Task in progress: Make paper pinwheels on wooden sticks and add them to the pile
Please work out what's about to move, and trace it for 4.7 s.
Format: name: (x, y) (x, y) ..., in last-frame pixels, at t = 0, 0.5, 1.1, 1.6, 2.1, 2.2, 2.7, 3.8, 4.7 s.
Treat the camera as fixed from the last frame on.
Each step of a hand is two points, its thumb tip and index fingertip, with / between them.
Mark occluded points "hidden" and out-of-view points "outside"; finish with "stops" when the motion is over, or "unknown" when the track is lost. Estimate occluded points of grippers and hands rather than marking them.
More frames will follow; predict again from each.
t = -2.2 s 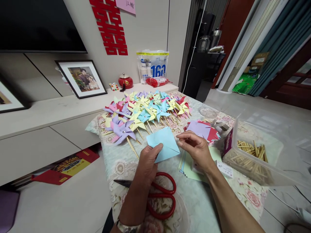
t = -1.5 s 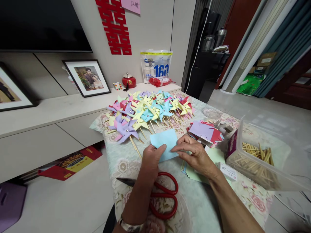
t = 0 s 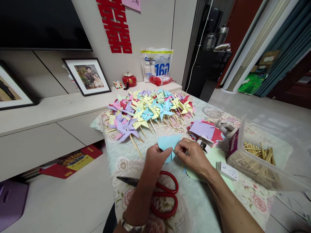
light blue pinwheel paper: (169, 146) (170, 147) (170, 146) (174, 150) (175, 151) (176, 151) (180, 142) (168, 145) (166, 145)
left hand: (174, 148)/(171, 149) (175, 149)/(173, 149) (174, 149)/(172, 150) (172, 156)/(171, 158) (174, 157)/(174, 156) (174, 157)/(176, 155) (175, 134)/(173, 135) (169, 143)/(167, 144) (169, 144)/(168, 145)
right hand: (177, 150)/(179, 155) (177, 150)/(179, 156) (182, 140)/(182, 136) (176, 155)/(173, 133) (177, 156)/(171, 135) (177, 157)/(171, 136) (181, 146)/(182, 126) (179, 144)/(179, 129) (174, 152)/(173, 155)

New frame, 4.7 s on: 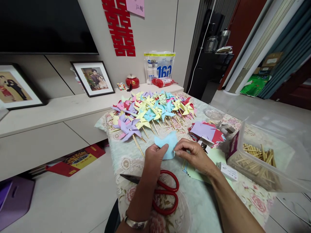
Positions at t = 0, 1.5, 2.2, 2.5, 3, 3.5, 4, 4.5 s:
light blue pinwheel paper: (167, 145) (171, 147) (170, 147) (170, 147) (170, 150) (173, 151) (175, 152) (177, 151)
left hand: (171, 144)/(170, 145) (175, 148)/(174, 150) (175, 147)/(173, 149) (175, 148)/(173, 149) (175, 152)/(174, 153) (173, 154)/(170, 157) (176, 155)/(177, 154) (178, 151)/(178, 149)
right hand: (175, 151)/(174, 154) (178, 150)/(179, 154) (177, 150)/(178, 153) (177, 150)/(178, 154) (179, 146)/(180, 128) (176, 155)/(173, 135) (177, 156)/(173, 134) (178, 153)/(175, 133)

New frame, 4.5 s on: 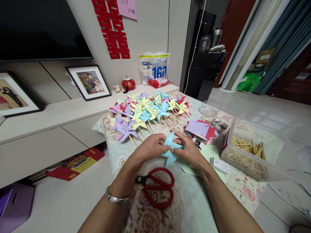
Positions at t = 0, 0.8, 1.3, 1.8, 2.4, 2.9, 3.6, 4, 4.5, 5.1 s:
light blue pinwheel paper: (171, 148) (171, 142) (164, 144) (160, 143) (160, 143) (161, 144) (163, 144) stops
left hand: (171, 148)/(172, 147) (172, 142)/(172, 142) (165, 142)/(165, 142) (160, 141)/(157, 144) (161, 141)/(161, 143) (164, 142)/(165, 142) (167, 144)/(167, 144) (167, 144)/(168, 145) (168, 145)/(168, 149) (165, 144)/(166, 145)
right hand: (172, 150)/(169, 132) (172, 144)/(172, 133) (173, 143)/(172, 131) (170, 146)/(166, 138) (168, 148)/(164, 146) (167, 150)/(167, 151) (169, 148)/(169, 150) (170, 147)/(170, 150) (170, 148)/(170, 150) (185, 133)/(184, 133)

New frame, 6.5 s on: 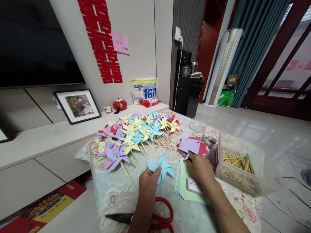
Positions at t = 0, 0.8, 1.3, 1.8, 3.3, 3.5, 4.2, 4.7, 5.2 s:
small metal pin: hidden hidden hidden hidden hidden hidden (175, 161) (167, 167) (164, 168)
right hand: (189, 160)/(190, 163) (189, 161)/(189, 163) (191, 159)/(191, 161) (194, 158)/(192, 160) (190, 160)/(190, 164) (190, 157)/(191, 162) (175, 161)/(176, 164) (168, 167)/(168, 170) (165, 168)/(165, 171)

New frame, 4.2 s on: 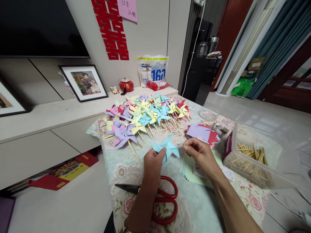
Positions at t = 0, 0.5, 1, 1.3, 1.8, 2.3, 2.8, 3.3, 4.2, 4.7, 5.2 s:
small metal pin: (184, 146) (176, 150) (172, 151) (172, 151) (173, 150) (174, 150) (174, 150) (172, 150) hidden hidden hidden
left hand: (167, 147)/(167, 147) (169, 148)/(169, 147) (172, 149)/(171, 147) (173, 149)/(172, 147) (173, 150)/(173, 149) stops
right hand: (184, 146)/(185, 148) (176, 150)/(177, 153) (173, 151)/(173, 154) (173, 151)/(173, 153) (174, 150)/(174, 152) (174, 149)/(174, 152) (174, 150)/(175, 153) (173, 150)/(174, 152) (172, 150)/(175, 150) (173, 151)/(175, 151) (173, 150)/(177, 148)

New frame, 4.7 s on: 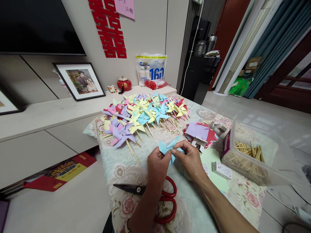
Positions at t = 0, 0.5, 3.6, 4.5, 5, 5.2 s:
light blue pinwheel paper: (170, 148) (170, 148) (161, 146) (160, 144) (174, 151) (172, 149)
wooden stick: hidden hidden hidden (182, 155) (183, 148) (184, 144)
left hand: (173, 151)/(171, 149) (174, 150)/(171, 149) (164, 146)/(161, 144) (163, 145)/(159, 144) (178, 153)/(174, 150) (174, 150)/(171, 148)
right hand: (172, 150)/(174, 149) (172, 149)/(176, 147) (245, 151)/(243, 161) (177, 138)/(178, 135) (184, 136)/(179, 139) (184, 144)/(177, 145)

